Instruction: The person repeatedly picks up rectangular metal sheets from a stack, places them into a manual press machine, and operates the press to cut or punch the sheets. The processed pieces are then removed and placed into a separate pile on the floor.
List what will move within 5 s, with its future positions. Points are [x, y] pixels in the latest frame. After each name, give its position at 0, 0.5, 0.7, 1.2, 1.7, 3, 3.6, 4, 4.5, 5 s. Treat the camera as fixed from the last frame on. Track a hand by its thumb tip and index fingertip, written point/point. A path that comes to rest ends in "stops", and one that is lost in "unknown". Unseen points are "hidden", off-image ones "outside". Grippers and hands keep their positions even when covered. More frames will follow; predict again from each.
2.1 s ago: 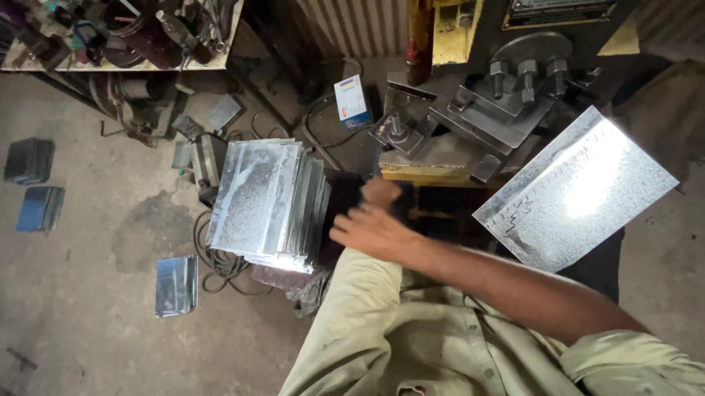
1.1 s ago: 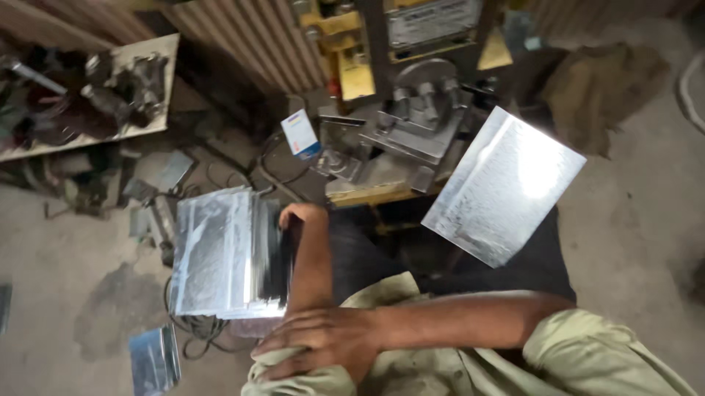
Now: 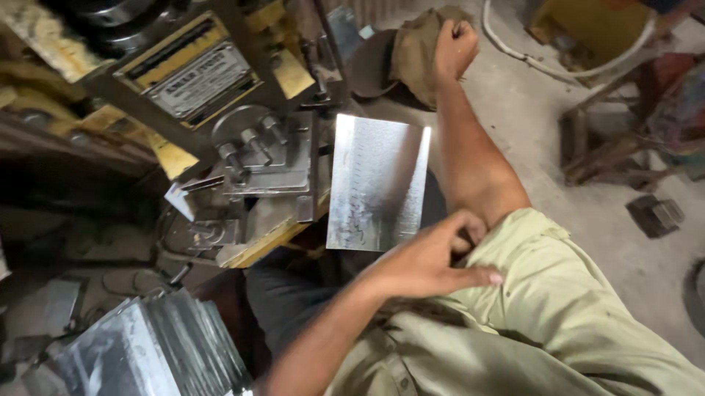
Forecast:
galvanized metal sheet with black writing: [378, 185] [378, 185] [378, 185] [378, 185] [391, 202] [300, 222] [298, 226] [300, 225] [368, 239] [304, 234]
left hand: [493, 269]/[478, 237] [497, 307]/[473, 292] [488, 287]/[472, 279] [316, 268]/[293, 264] [326, 285]/[300, 270] [288, 266]/[284, 244] [286, 272]/[284, 248] [286, 271]/[285, 249] [309, 323]/[301, 317] [300, 281]/[279, 269]
right hand: [448, 18]/[450, 35] [460, 19]/[454, 30] [462, 40]/[454, 52] [413, 192]/[415, 190] [413, 225]/[425, 199] [318, 227]/[316, 204] [318, 231]/[316, 210] [319, 233]/[317, 212] [364, 260]/[352, 250] [331, 227]/[329, 208]

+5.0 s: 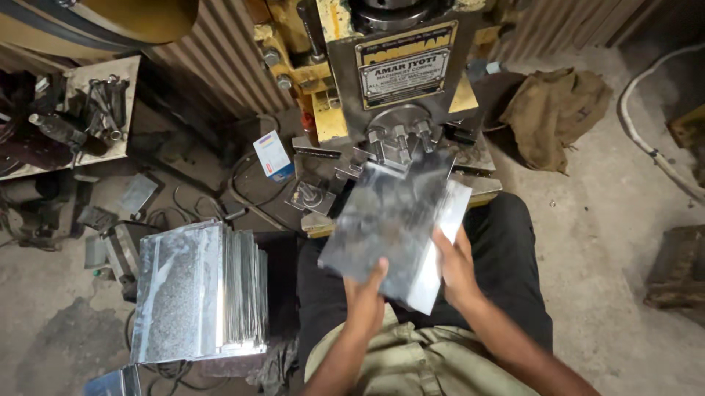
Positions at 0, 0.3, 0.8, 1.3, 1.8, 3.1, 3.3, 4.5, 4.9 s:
galvanized metal sheet with black writing: [394, 229] [396, 224] [387, 276] [415, 232] [409, 212] [395, 224] [394, 223] [693, 254] [589, 307]
left hand: [384, 268]/[366, 248] [384, 250]/[363, 233] [365, 311]/[369, 280] [374, 361]/[399, 308] [390, 258]/[410, 233] [383, 257]/[372, 240] [382, 256]/[371, 240] unknown
right hand: [439, 236]/[440, 219] [452, 223]/[442, 209] [440, 254]/[436, 238] [440, 251]/[445, 229] [436, 221]/[439, 202] [431, 224]/[431, 210] [430, 224]/[430, 210] [700, 291]/[694, 288] [590, 275]/[588, 267]

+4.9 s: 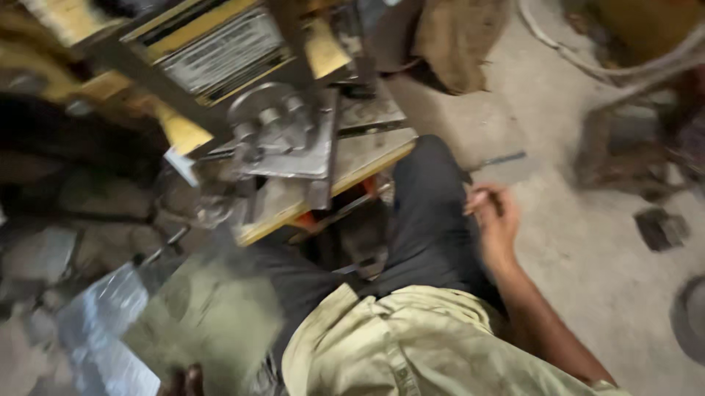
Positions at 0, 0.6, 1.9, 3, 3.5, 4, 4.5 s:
galvanized metal sheet: hidden [317, 253] [311, 268] [338, 270] [287, 211] [311, 243] [302, 224]
right hand: [485, 201]/[483, 192] [356, 265]/[355, 243] [352, 264]/[344, 247] [357, 261]/[357, 239] [330, 206]/[330, 183] [362, 214]/[343, 209] [342, 220]/[338, 202]

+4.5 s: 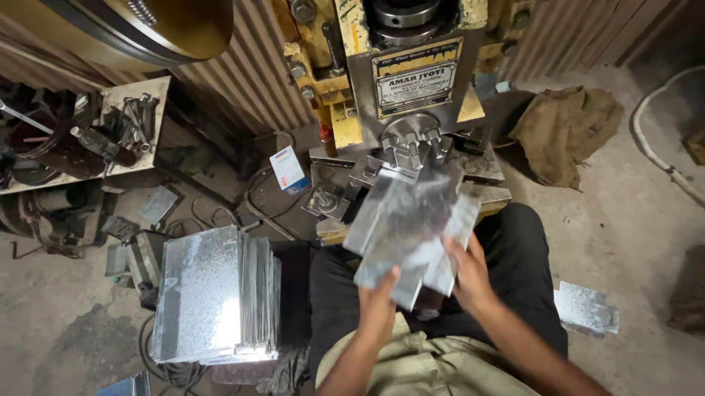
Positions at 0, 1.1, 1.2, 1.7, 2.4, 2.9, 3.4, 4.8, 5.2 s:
galvanized metal sheet: [412, 233] hidden hidden [597, 276] stops
galvanized metal sheet: [197, 294] [204, 304] [234, 303] [427, 266] [413, 227] [407, 273] [408, 226] [421, 210] [415, 228]
left hand: [397, 275]/[384, 256] [237, 307]/[222, 285] [259, 312]/[247, 291] [389, 250]/[387, 228] [398, 264]/[418, 241] [385, 314]/[379, 298] [399, 252]/[383, 235] [404, 254]/[414, 231] [403, 274]/[410, 256]
right hand: [449, 244]/[449, 227] [555, 273]/[550, 264] [543, 282]/[537, 271] [456, 300]/[453, 282] [453, 235]/[443, 224] [443, 289]/[443, 270] [475, 218]/[465, 204] [452, 218]/[455, 203] [473, 240]/[449, 235]

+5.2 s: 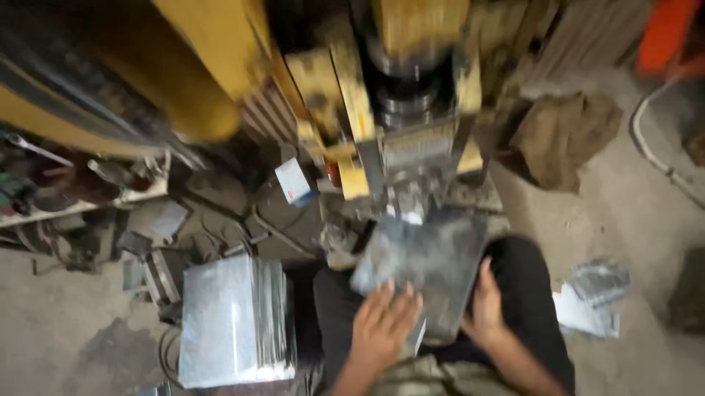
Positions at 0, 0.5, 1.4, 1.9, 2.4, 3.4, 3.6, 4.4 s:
galvanized metal sheet: [421, 275] [411, 275] [426, 261] [421, 263] [465, 276] [614, 322] stops
galvanized metal sheet: [218, 321] [218, 321] [218, 321] [218, 321] [218, 321] [298, 324] [278, 315] [423, 278]
left hand: [410, 317]/[417, 301] [389, 329]/[386, 314] [402, 290]/[393, 276] [401, 290]/[393, 278] [333, 298]/[331, 289] [279, 368]/[269, 351] [254, 377]/[245, 369] [390, 333]/[387, 316]
right hand: [478, 276]/[454, 269] [455, 302]/[464, 287] [455, 271]/[459, 256] [453, 270]/[457, 256] [503, 290]/[504, 276] [420, 348]/[420, 313] [418, 355]/[420, 312] [451, 293]/[457, 271]

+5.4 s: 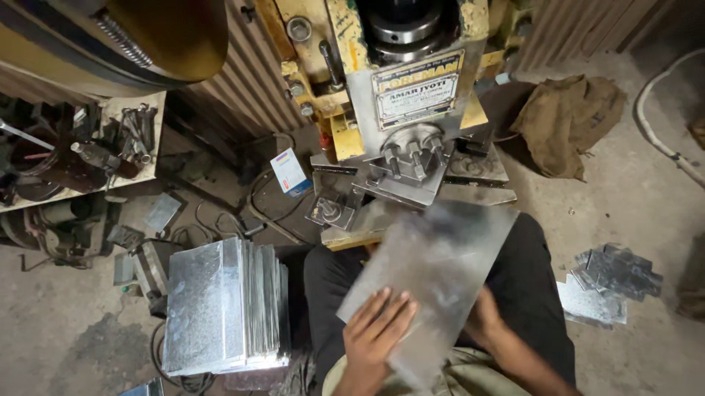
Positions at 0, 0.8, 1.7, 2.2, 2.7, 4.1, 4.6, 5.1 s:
galvanized metal sheet: [430, 284] [411, 236] [428, 262] [424, 225] [419, 272] hidden [606, 292] [606, 292]
galvanized metal sheet: [203, 307] [203, 307] [203, 307] [203, 307] [203, 307] [198, 314] [329, 307] [443, 263]
left hand: [400, 308]/[400, 295] [408, 266]/[392, 249] [379, 355]/[408, 317] [408, 270]/[425, 246] [395, 321]/[393, 311] [248, 305]/[229, 293] [297, 353]/[295, 342] [381, 290]/[360, 252]
right hand: [467, 268]/[444, 262] [475, 230]/[464, 220] [451, 273]/[455, 254] [449, 228]/[448, 215] [448, 297]/[446, 288] unknown

